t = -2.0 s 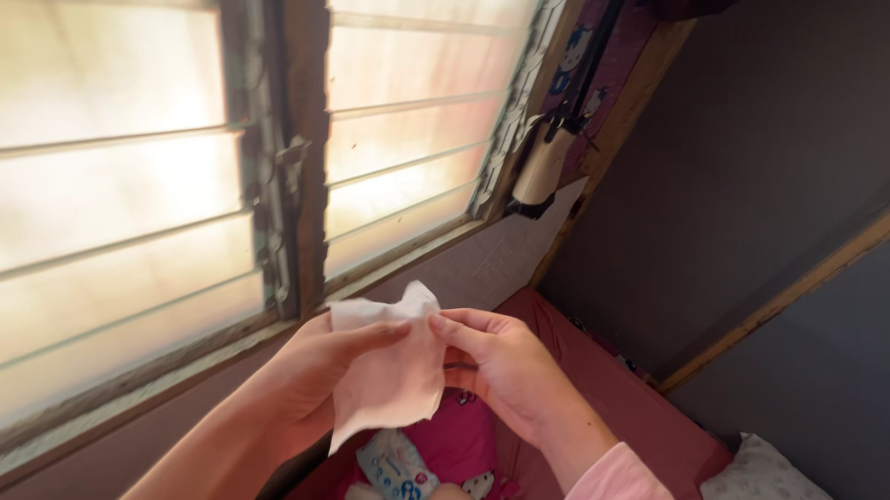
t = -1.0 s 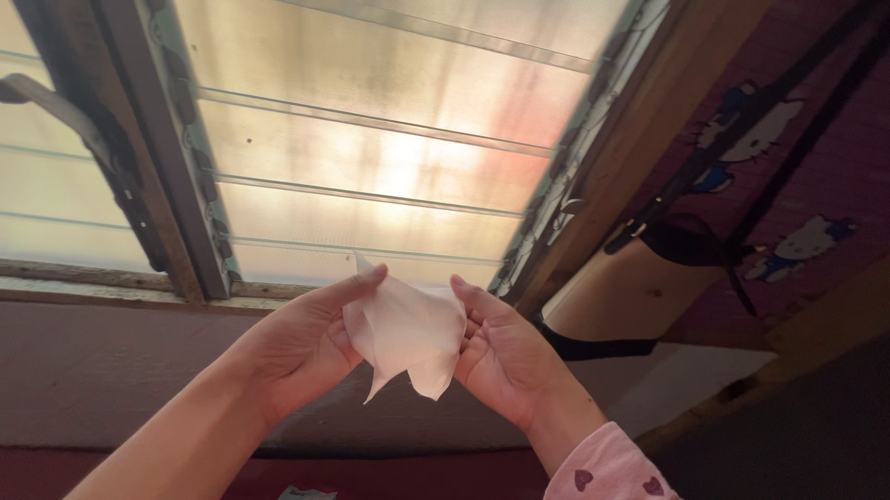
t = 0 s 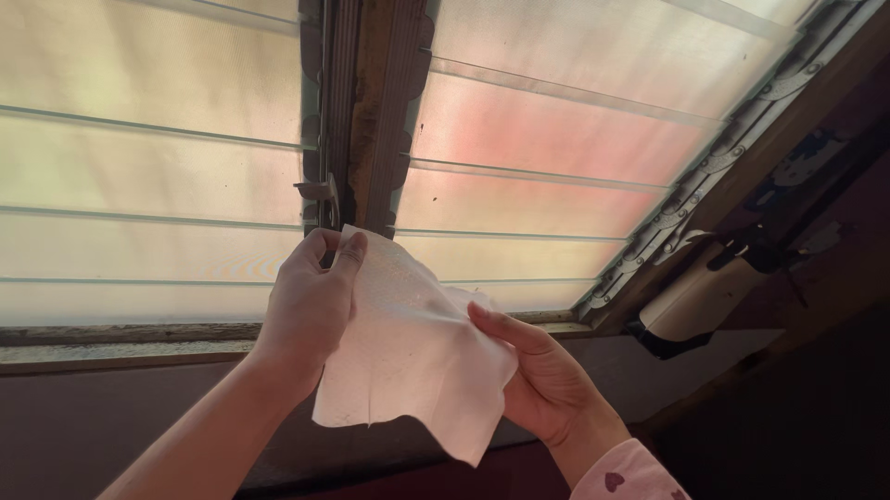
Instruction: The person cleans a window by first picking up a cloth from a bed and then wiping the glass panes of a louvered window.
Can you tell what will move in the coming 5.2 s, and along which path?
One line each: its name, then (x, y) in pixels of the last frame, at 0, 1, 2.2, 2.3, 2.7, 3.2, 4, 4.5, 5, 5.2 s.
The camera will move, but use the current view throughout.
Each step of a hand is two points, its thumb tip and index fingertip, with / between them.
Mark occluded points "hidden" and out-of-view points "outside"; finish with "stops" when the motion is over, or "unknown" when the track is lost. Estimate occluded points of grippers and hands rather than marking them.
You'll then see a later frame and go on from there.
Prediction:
white wet wipe: (410, 354) (497, 316) (489, 251) (498, 242) (500, 278) (514, 334) (483, 322) (360, 330) (334, 333) (384, 326)
left hand: (365, 232)/(366, 258) (391, 263)/(408, 287) (434, 258)/(407, 219) (440, 248)/(413, 214) (455, 265)/(431, 233) (445, 339)/(432, 330) (325, 395)/(331, 403) outside outside outside
right hand: (482, 293)/(439, 297) (624, 255)/(560, 267) (602, 264)/(564, 253) (600, 259)/(576, 249) (570, 270)/(529, 261) (597, 305)/(540, 302) (507, 294)/(523, 286) (384, 300)/(393, 310) (364, 291)/(361, 305) (426, 296)/(425, 304)

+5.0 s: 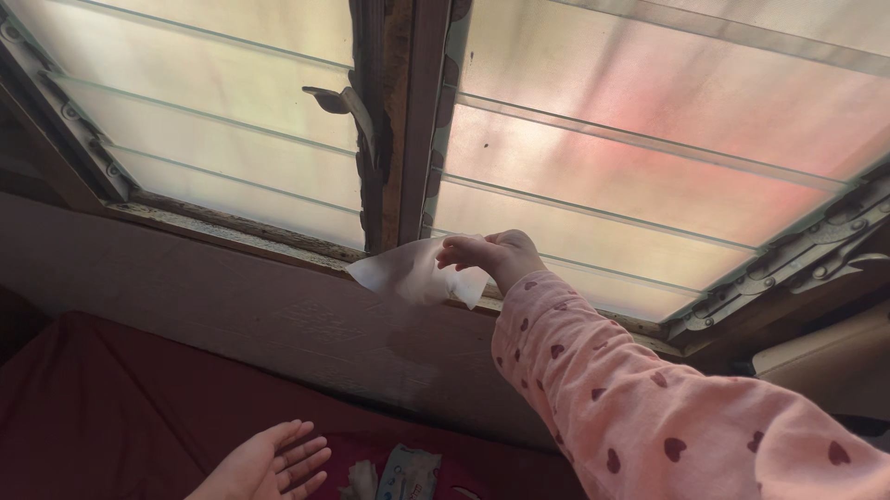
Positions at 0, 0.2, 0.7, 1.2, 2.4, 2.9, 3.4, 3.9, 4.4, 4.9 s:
white wet wipe: (414, 274) (464, 281) (586, 325) (496, 293) (552, 279) (622, 308) (597, 313) (469, 265) (449, 258) (480, 285)
left hand: (291, 425)/(307, 435) (294, 419)/(312, 428) (317, 412)/(331, 422) (309, 412)/(322, 425) (317, 408)/(332, 419) (331, 402)/(344, 412) (326, 410)/(341, 420) (305, 415)/(321, 423) (292, 413)/(309, 423) (308, 412)/(325, 421)
right hand: (453, 240)/(446, 254) (514, 263)/(511, 270) (663, 292)/(650, 293) (541, 277)/(544, 272) (629, 227)/(619, 236) (701, 280)/(692, 277) (608, 287)/(616, 285) (450, 265)/(447, 224) (437, 245)/(420, 219) (499, 276)/(480, 244)

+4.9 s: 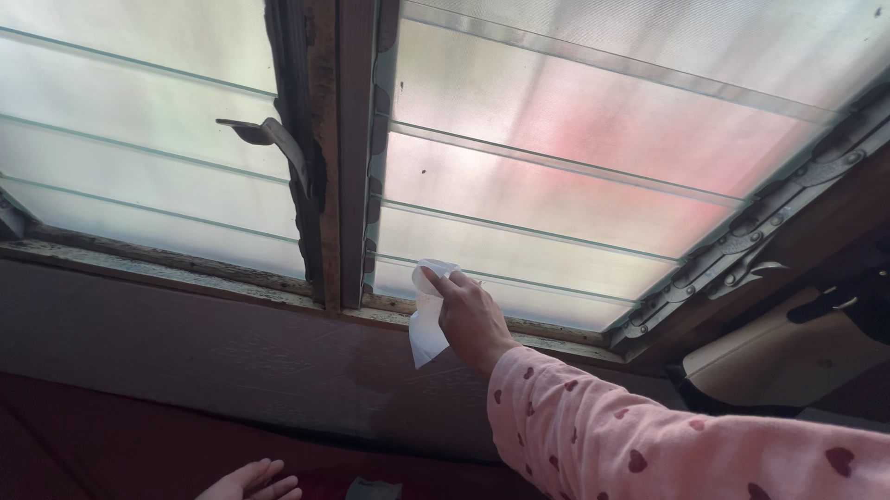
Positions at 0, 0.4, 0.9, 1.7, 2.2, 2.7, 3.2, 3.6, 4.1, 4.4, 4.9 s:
white wet wipe: (430, 308) (540, 340) (567, 379) (558, 373) (544, 379) (623, 325) (617, 280) (631, 278) (502, 257) (443, 250) (598, 273)
left hand: (257, 461)/(277, 469) (299, 433)/(309, 444) (476, 295)/(486, 314) (541, 272)/(559, 283) (578, 307)/(572, 314) (454, 221)/(468, 231) (432, 296)/(445, 317) (396, 319)/(410, 338) (342, 345)/(360, 368) (322, 362)/(338, 382) (318, 376)/(332, 396)
right hand: (448, 297)/(427, 267) (593, 327)/(592, 287) (624, 318)/(582, 302) (620, 357)/(537, 348) (578, 313)/(467, 317) (670, 311)/(615, 277) (661, 255)/(634, 241) (664, 236)/(640, 228) (534, 209)/(516, 206) (486, 200)/(466, 199) (653, 235)/(628, 229)

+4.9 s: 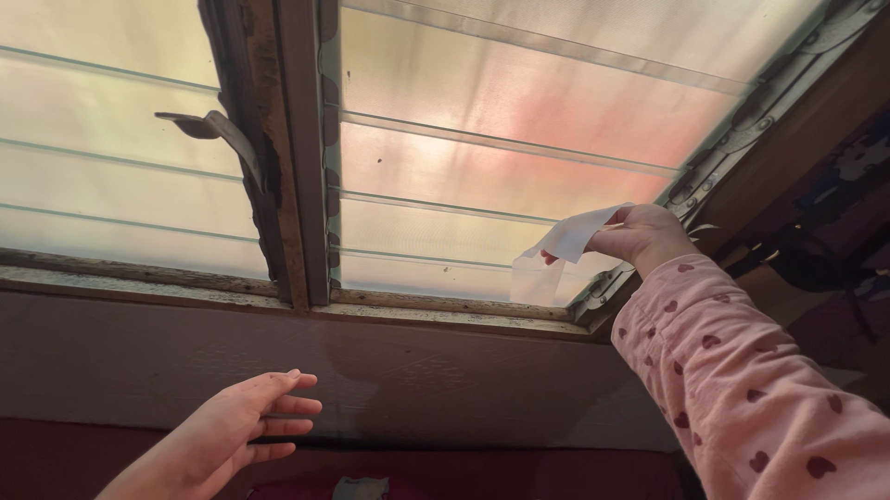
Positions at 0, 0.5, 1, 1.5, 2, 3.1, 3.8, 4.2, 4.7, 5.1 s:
white wet wipe: (559, 253) (531, 258) (372, 246) (376, 232) (515, 245) (607, 246) (513, 232) (377, 217) (337, 216) (347, 217)
left hand: (287, 371)/(303, 390) (285, 372)/(302, 394) (256, 385)/(275, 404) (273, 368)/(290, 388) (295, 373)/(311, 389) (274, 374)/(293, 393) (288, 374)/(301, 391) (269, 384)/(288, 398) (256, 387)/(274, 405) (251, 388)/(269, 406)
right hand: (607, 212)/(585, 209) (570, 224)/(555, 220) (420, 223)/(407, 222) (382, 207)/(369, 205) (549, 213)/(532, 207) (576, 253)/(621, 242) (516, 254)/(515, 226) (387, 233)/(381, 205) (344, 210)/(344, 198) (367, 216)/(354, 196)

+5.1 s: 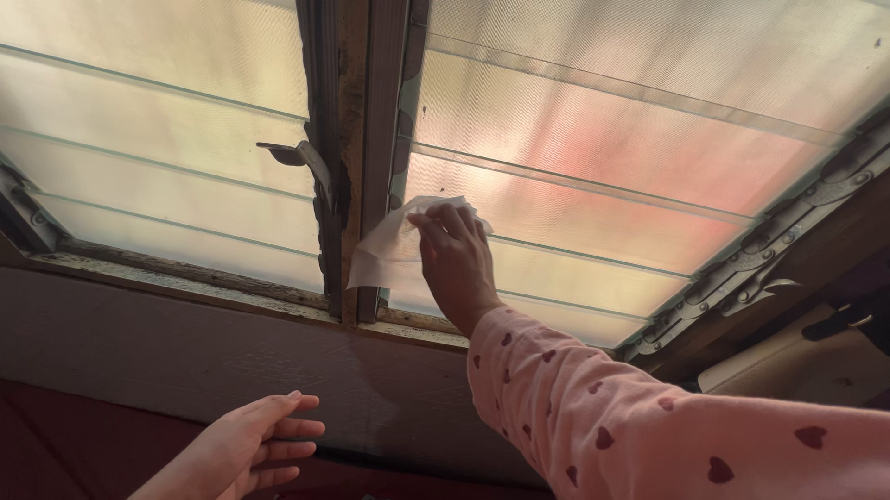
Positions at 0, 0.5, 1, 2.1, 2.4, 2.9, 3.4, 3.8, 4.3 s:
white wet wipe: (399, 236) (607, 274) (644, 284) (667, 298) (720, 254) (625, 242) (679, 255) (609, 256) (634, 236)
left hand: (292, 393)/(306, 412) (322, 397)/(337, 411) (344, 388)/(355, 405) (347, 390)/(359, 406) (348, 390)/(361, 406) (334, 401)/(345, 417) (339, 404)/(348, 419) (324, 410)/(338, 423) (306, 416)/(319, 434)
right hand: (418, 237)/(408, 217) (628, 273)/(622, 261) (687, 272)/(687, 259) (733, 274)/(705, 257) (711, 218)/(692, 222) (574, 221)/(561, 244) (684, 209)/(699, 235) (642, 213)/(625, 230) (588, 213)/(560, 244)

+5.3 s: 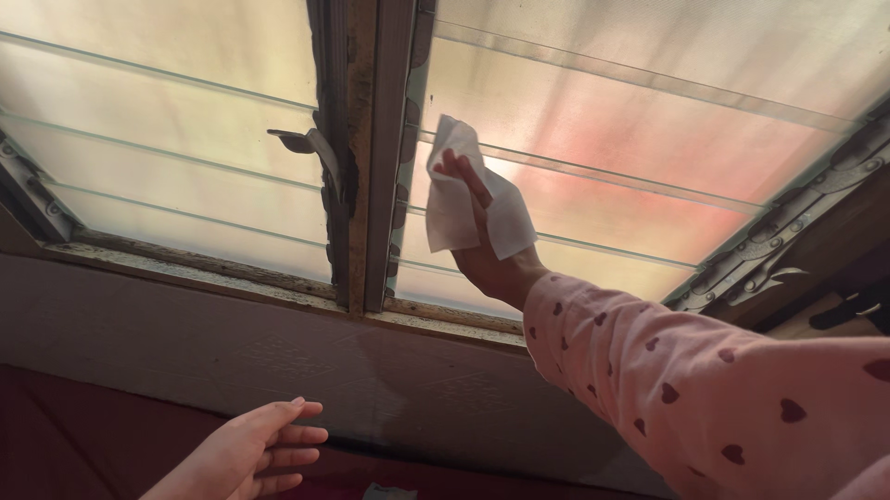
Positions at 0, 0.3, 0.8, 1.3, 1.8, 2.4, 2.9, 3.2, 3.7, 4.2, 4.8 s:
white wet wipe: (466, 194) (596, 236) (682, 272) (517, 228) (418, 207) (408, 223) (411, 205) (422, 199) (417, 207) (425, 204) (633, 273)
left hand: (292, 404)/(308, 420) (317, 404)/(330, 420) (330, 399)/(343, 415) (322, 396)/(334, 414) (309, 404)/(324, 421) (296, 406)/(313, 422) (278, 409)/(294, 426) (276, 411)/(294, 428) (278, 409)/(296, 424) (300, 403)/(315, 420) (320, 395)/(335, 415)
right hand: (441, 217)/(439, 166) (566, 275)/(598, 213) (639, 269)/(662, 261) (502, 243)/(515, 229) (410, 221)/(411, 233) (409, 246)/(407, 230) (411, 238)/(407, 230) (420, 235)/(412, 209) (424, 249)/(421, 238) (431, 245)/(412, 205) (646, 282)/(646, 252)

